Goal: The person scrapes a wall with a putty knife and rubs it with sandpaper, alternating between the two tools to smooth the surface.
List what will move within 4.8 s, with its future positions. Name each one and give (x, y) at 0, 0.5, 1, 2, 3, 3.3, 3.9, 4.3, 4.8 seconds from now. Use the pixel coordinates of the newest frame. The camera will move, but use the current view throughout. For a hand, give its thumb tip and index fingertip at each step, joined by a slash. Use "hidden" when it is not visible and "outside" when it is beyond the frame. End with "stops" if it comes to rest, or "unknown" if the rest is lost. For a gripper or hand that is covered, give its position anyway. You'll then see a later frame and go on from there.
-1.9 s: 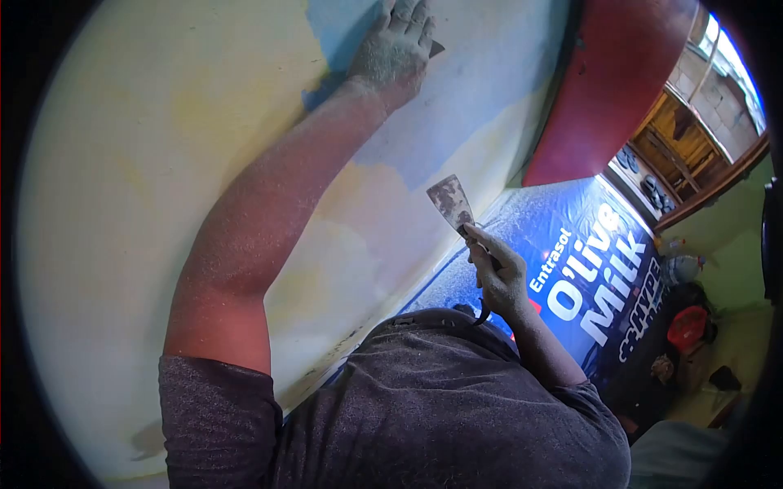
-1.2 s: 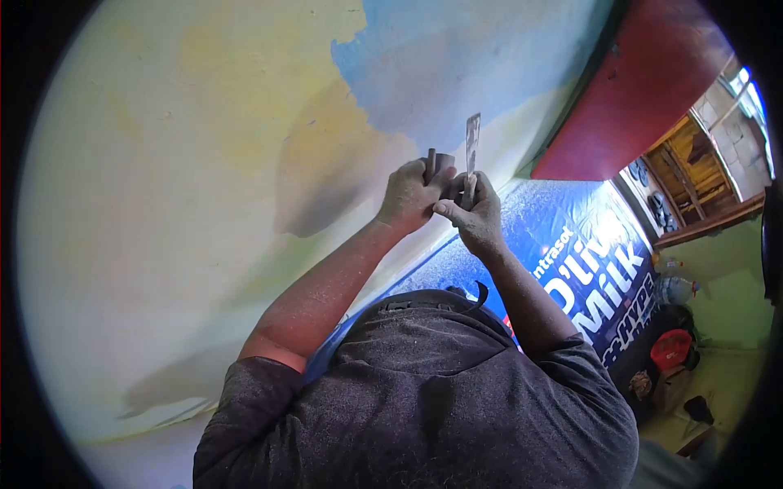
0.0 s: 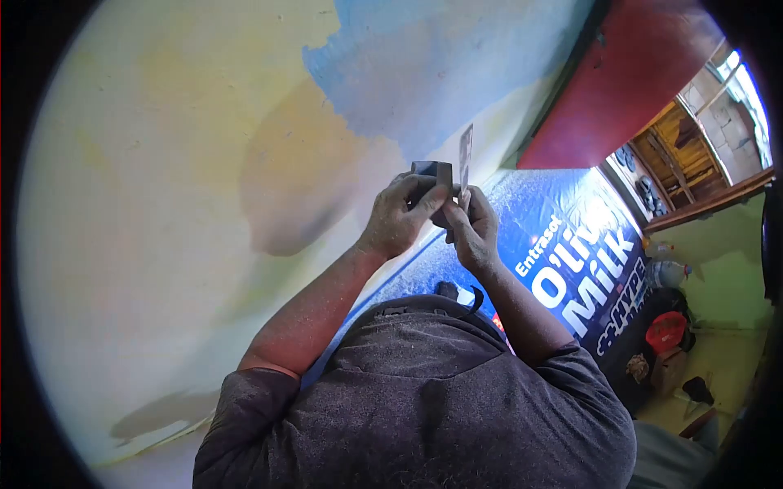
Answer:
metal putty knife: (464, 175) (489, 144) (486, 157) (488, 164) (432, 78) (437, 75) (445, 72) (454, 76) (447, 79)
folded brown sandpaper: (434, 181) (470, 9) outside (414, 36) outside outside hidden hidden hidden
left hand: (440, 194)/(435, 190) (440, 33)/(457, 10) (410, 32)/(433, 13) (395, 73)/(430, 43) unknown
right hand: (448, 205)/(446, 196) (468, 170)/(468, 149) (473, 183)/(470, 170) (480, 194)/(476, 188) (440, 122)/(446, 78) (450, 122)/(453, 77) (460, 123)/(462, 75) (464, 119)/(464, 78) (466, 124)/(464, 85)

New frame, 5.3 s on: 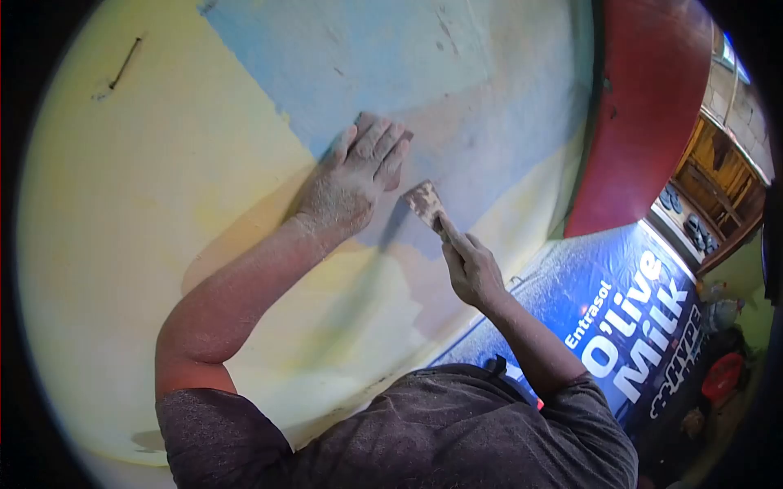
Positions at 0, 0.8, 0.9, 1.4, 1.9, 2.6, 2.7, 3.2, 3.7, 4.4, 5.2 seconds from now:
metal putty knife: (433, 214) (430, 216) (431, 218) (470, 208) (547, 252) (488, 256) (485, 262) (514, 232) (572, 179) (597, 158) (580, 138)
folded brown sandpaper: (383, 132) (430, 236) (434, 239) (475, 203) (509, 173) (406, 246) (406, 245) (484, 184) (548, 140) (572, 111) (563, 23)
left hand: (375, 181)/(400, 142) (424, 265)/(436, 239) (429, 267)/(440, 242) unknown
right hand: (447, 248)/(444, 215) (446, 245)/(438, 217) (445, 245)/(436, 218) (478, 238)/(478, 211) (551, 277)/(555, 254) (497, 280)/(499, 259) (491, 286)/(494, 265) (516, 261)/(520, 240) (581, 197)/(580, 181) (601, 177)/(603, 165) (585, 168)/(586, 146)

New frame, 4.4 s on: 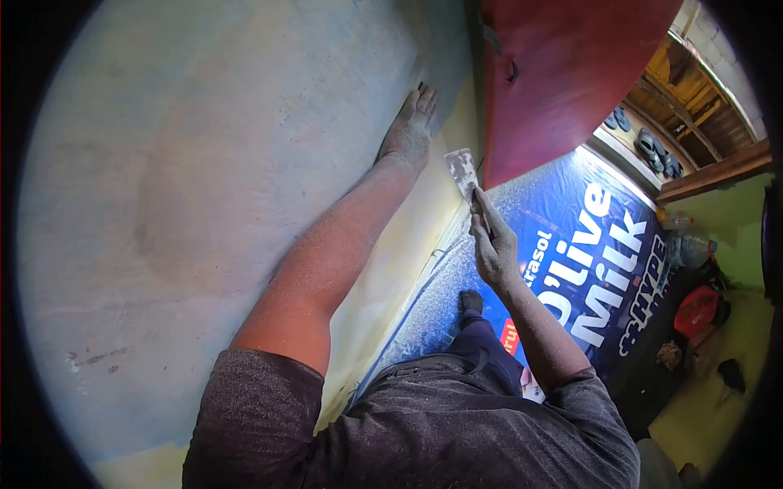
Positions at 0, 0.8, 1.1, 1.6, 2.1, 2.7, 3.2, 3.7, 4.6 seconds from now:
metal putty knife: (467, 182) (383, 238) (300, 314) (253, 373) (330, 320) (440, 240) (335, 322) (260, 420) (283, 427)
folded brown sandpaper: (423, 90) outside (67, 133) (103, 356) (144, 160) (356, 93) (293, 260) (239, 422) (215, 439)
left hand: (423, 134)/(436, 103) (291, 89)/(299, 15) (133, 192)/(85, 122) (143, 366)/(97, 361) (200, 213)/(155, 154) (361, 153)/(374, 102) (307, 300)/(306, 267) (251, 428)/(238, 424) (231, 443)/(216, 439)
right hand: (473, 218)/(479, 189) (401, 289)/(399, 248) (333, 349)/(317, 319) (285, 396)/(265, 376) (356, 359)/(347, 327) (445, 290)/(452, 250) (356, 355)/(350, 326) (286, 439)/(270, 424) (303, 443)/(291, 432)

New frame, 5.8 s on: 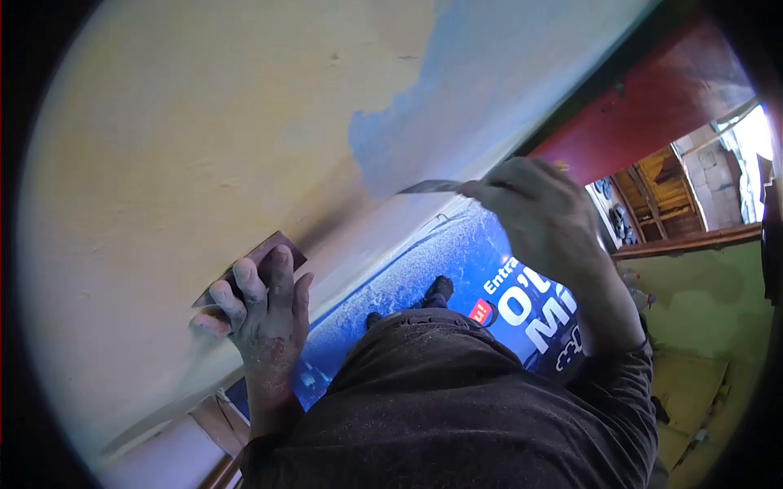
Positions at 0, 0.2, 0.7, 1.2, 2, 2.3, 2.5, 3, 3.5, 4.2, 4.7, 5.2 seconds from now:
metal putty knife: (445, 186) (443, 187) (418, 206) (424, 211) (439, 207) (442, 208) (433, 208) (444, 202) (441, 196) (440, 198) (430, 211) (424, 220)
right hand: (487, 201)/(468, 191) (496, 196)/(476, 189) (479, 207)/(455, 201) (485, 218)/(459, 208) (498, 218)/(473, 203) (498, 218)/(475, 202) (486, 228)/(462, 212) (498, 214)/(473, 202) (492, 214)/(470, 201) (497, 223)/(471, 205) (489, 224)/(469, 214) (481, 228)/(461, 218)

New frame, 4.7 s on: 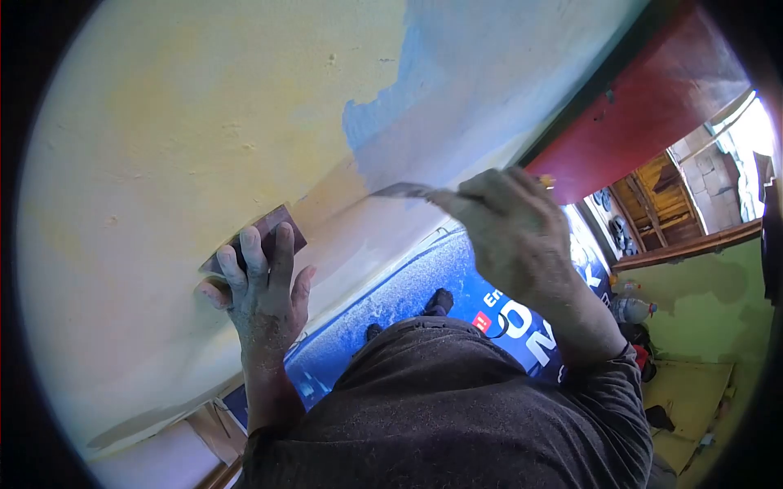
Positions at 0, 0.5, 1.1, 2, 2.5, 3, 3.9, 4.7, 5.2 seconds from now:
metal putty knife: (416, 191) (411, 200) (415, 192) (441, 175) (436, 177) (422, 203) (443, 187) (457, 222) (440, 168)
folded brown sandpaper: (257, 242) (257, 241) (256, 243) (256, 243) (254, 245) (254, 244) (253, 244) (399, 274) (424, 269)
left hand: (307, 273)/(285, 228) (303, 272)/(278, 226) (305, 270)/(280, 228) (306, 267)/(282, 228) (306, 267)/(279, 227) (309, 267)/(281, 225) (295, 253)/(277, 227) (393, 264)/(396, 257) (409, 261)/(418, 241)
right hand: (470, 203)/(451, 192) (464, 208)/(445, 197) (459, 204)/(440, 197) (480, 195)/(456, 185) (479, 191)/(455, 183) (470, 207)/(451, 200) (477, 201)/(463, 195) (482, 259)/(472, 236) (470, 224)/(470, 179)

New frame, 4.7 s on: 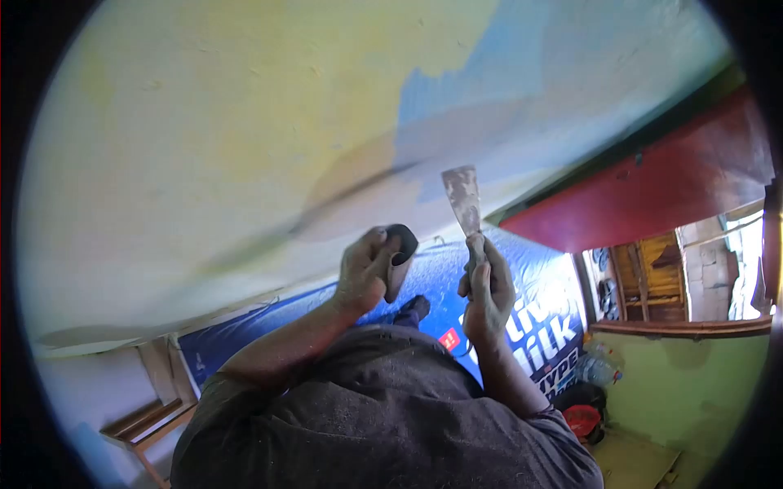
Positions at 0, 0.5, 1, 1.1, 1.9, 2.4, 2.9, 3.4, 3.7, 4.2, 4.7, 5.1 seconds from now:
metal putty knife: (470, 220) (477, 154) (473, 143) (475, 145) (472, 151) (473, 146) (474, 144) (467, 133) (464, 143) (457, 146) (447, 148) (448, 151)
folded brown sandpaper: (398, 254) (432, 246) (411, 236) (391, 244) (359, 227) (360, 228) (368, 238) (368, 230) (369, 237) (358, 243) (326, 253) (341, 240)
left hand: (395, 242)/(399, 237) (419, 235)/(436, 215) (391, 228)/(408, 196) (378, 226)/(386, 190) (353, 202)/(341, 173) (349, 200)/(341, 175) (352, 208)/(348, 183) (352, 206)/(352, 181) (358, 214)/(356, 191) (352, 218)/(348, 198) (324, 214)/(327, 191) (327, 196)/(331, 175)
right hand: (484, 261)/(479, 239) (489, 214)/(502, 172) (478, 205)/(485, 158) (479, 204)/(487, 157) (479, 208)/(483, 164) (472, 208)/(482, 160) (470, 211)/(479, 162) (465, 210)/(474, 159) (456, 220)/(472, 170) (444, 220)/(462, 168) (441, 215)/(462, 169) (445, 211)/(464, 171)

